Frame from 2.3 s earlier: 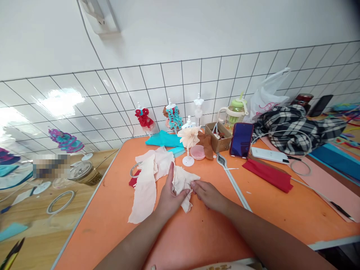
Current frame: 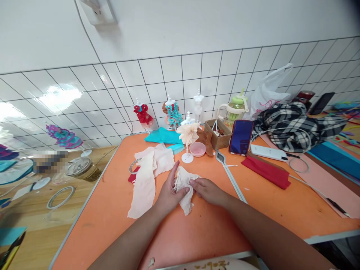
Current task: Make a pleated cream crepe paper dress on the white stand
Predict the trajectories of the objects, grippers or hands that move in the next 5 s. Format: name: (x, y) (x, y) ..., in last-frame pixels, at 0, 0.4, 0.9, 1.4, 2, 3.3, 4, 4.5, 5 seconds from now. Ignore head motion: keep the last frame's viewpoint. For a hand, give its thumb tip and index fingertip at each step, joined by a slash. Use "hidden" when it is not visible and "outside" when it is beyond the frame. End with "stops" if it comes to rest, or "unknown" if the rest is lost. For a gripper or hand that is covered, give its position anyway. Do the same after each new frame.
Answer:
long cream crepe paper strip: (143, 188) (143, 188) (143, 188) (155, 194) (160, 197) stops
left hand: (190, 187)/(177, 162) (192, 190)/(180, 164) (194, 193)/(183, 165) (185, 183)/(179, 163) (189, 187)/(176, 163) (193, 193)/(180, 165) (194, 194)/(182, 165) (192, 192)/(176, 163) unknown

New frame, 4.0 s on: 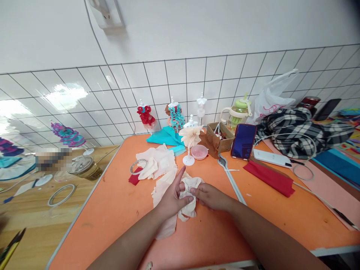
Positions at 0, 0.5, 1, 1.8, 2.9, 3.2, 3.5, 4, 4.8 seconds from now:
cream crepe paper piece: (190, 195) (189, 192) (189, 192) (189, 192) (192, 189) (192, 188) (195, 192) (200, 182) (207, 181)
long cream crepe paper strip: (161, 200) (161, 200) (161, 200) (161, 200) (161, 200) (161, 200) (161, 200) (161, 200) (154, 210)
cream crepe paper offcut: hidden hidden hidden hidden hidden hidden (187, 222) (172, 183) (160, 183)
black thread snips: hidden hidden hidden hidden hidden (189, 193) (217, 179) (206, 177) (168, 185)
right hand: (191, 189)/(198, 201) (192, 186)/(199, 199) (193, 188)/(199, 202) (193, 189)/(200, 201) (190, 194)/(195, 204) (195, 193)/(202, 203) (208, 187)/(206, 183) (207, 183)/(204, 177) (167, 190)/(168, 184)

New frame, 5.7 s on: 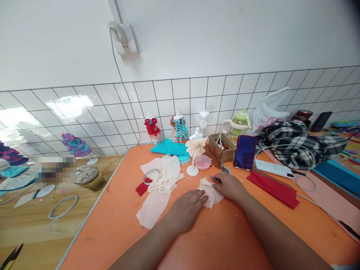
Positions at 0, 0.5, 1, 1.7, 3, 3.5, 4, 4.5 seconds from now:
cream crepe paper piece: (210, 194) (207, 194) (204, 199) (201, 194) stops
black thread snips: (216, 179) (219, 176) (214, 178) (212, 176) (223, 183) stops
strip of white double-sided tape: (238, 180) (238, 180) (238, 180) (238, 180) (236, 181) (204, 201) (192, 183) (195, 188)
left hand: (195, 209)/(206, 200) (197, 206)/(203, 205) (195, 219)/(194, 192) (195, 225)/(193, 191) (190, 199)/(192, 195) (198, 202)/(201, 201) (186, 188)/(194, 188) (186, 194)/(197, 189)
right hand: (215, 184)/(215, 181) (216, 179)/(213, 174) (212, 180)/(209, 177) (211, 178)/(210, 175) (237, 181)/(238, 183) (209, 200)/(208, 202) (200, 196)/(194, 191) (202, 192)/(197, 190)

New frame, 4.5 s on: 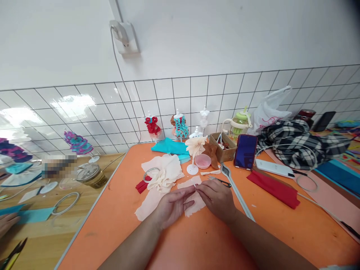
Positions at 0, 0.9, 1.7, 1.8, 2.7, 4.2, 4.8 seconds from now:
strip of white double-sided tape: (195, 187) (201, 201) (191, 193) (191, 193) (192, 193) (191, 190) (195, 195)
left hand: (185, 193)/(197, 187) (198, 203)/(200, 208) (192, 194)/(194, 197) (191, 195)/(194, 196) (193, 194)/(195, 197) (192, 193)/(193, 195) (191, 201)/(194, 203)
right hand: (201, 190)/(197, 189) (203, 185)/(202, 186) (196, 195)/(190, 193) (196, 196)/(190, 193) (197, 195)/(193, 194) (197, 194)/(192, 190) (200, 191)/(197, 188)

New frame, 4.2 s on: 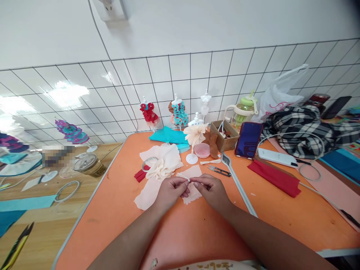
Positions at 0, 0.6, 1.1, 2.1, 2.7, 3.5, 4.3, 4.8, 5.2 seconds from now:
strip of white double-sided tape: (189, 181) (193, 185) (194, 187) (189, 173) (184, 170) (191, 178) (187, 177) (189, 179) (174, 165)
left hand: (189, 183)/(191, 185) (189, 191)/(192, 192) (189, 191)/(193, 194) (178, 174)/(179, 175) (173, 171)/(176, 168) (183, 176)/(183, 181) (180, 178)/(178, 177) (181, 177)/(179, 177) (171, 169)/(173, 165)
right hand: (195, 184)/(190, 180) (198, 181)/(196, 178) (198, 185)/(198, 187) (201, 174)/(201, 178) (207, 169)/(200, 169) (199, 180)/(204, 158) (200, 177)/(195, 178) (197, 181)/(198, 183) (206, 173)/(201, 176)

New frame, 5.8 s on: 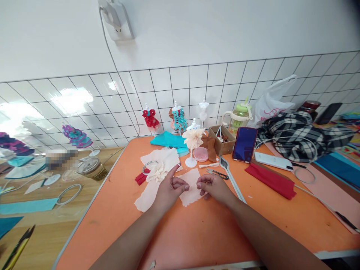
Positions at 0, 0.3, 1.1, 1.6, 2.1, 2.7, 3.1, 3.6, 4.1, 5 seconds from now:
strip of white double-sided tape: (179, 166) (183, 166) (182, 165) (182, 166) (186, 169) (194, 173) (198, 186) (224, 124) hidden hidden
left hand: (189, 186)/(179, 165) (192, 195)/(187, 170) (189, 185)/(180, 167) (189, 184)/(180, 167) (192, 187)/(186, 169) (191, 190)/(191, 174) (195, 199)/(201, 188) (191, 193)/(195, 183) (190, 193)/(187, 172) (194, 202)/(191, 176)
right hand: (197, 185)/(198, 186) (196, 188)/(195, 190) (199, 185)/(193, 181) (199, 185)/(193, 179) (198, 188)/(197, 189) (202, 187)/(197, 177) (199, 189)/(193, 185) (230, 133)/(223, 123) (213, 152)/(207, 150) (209, 187)/(205, 189)

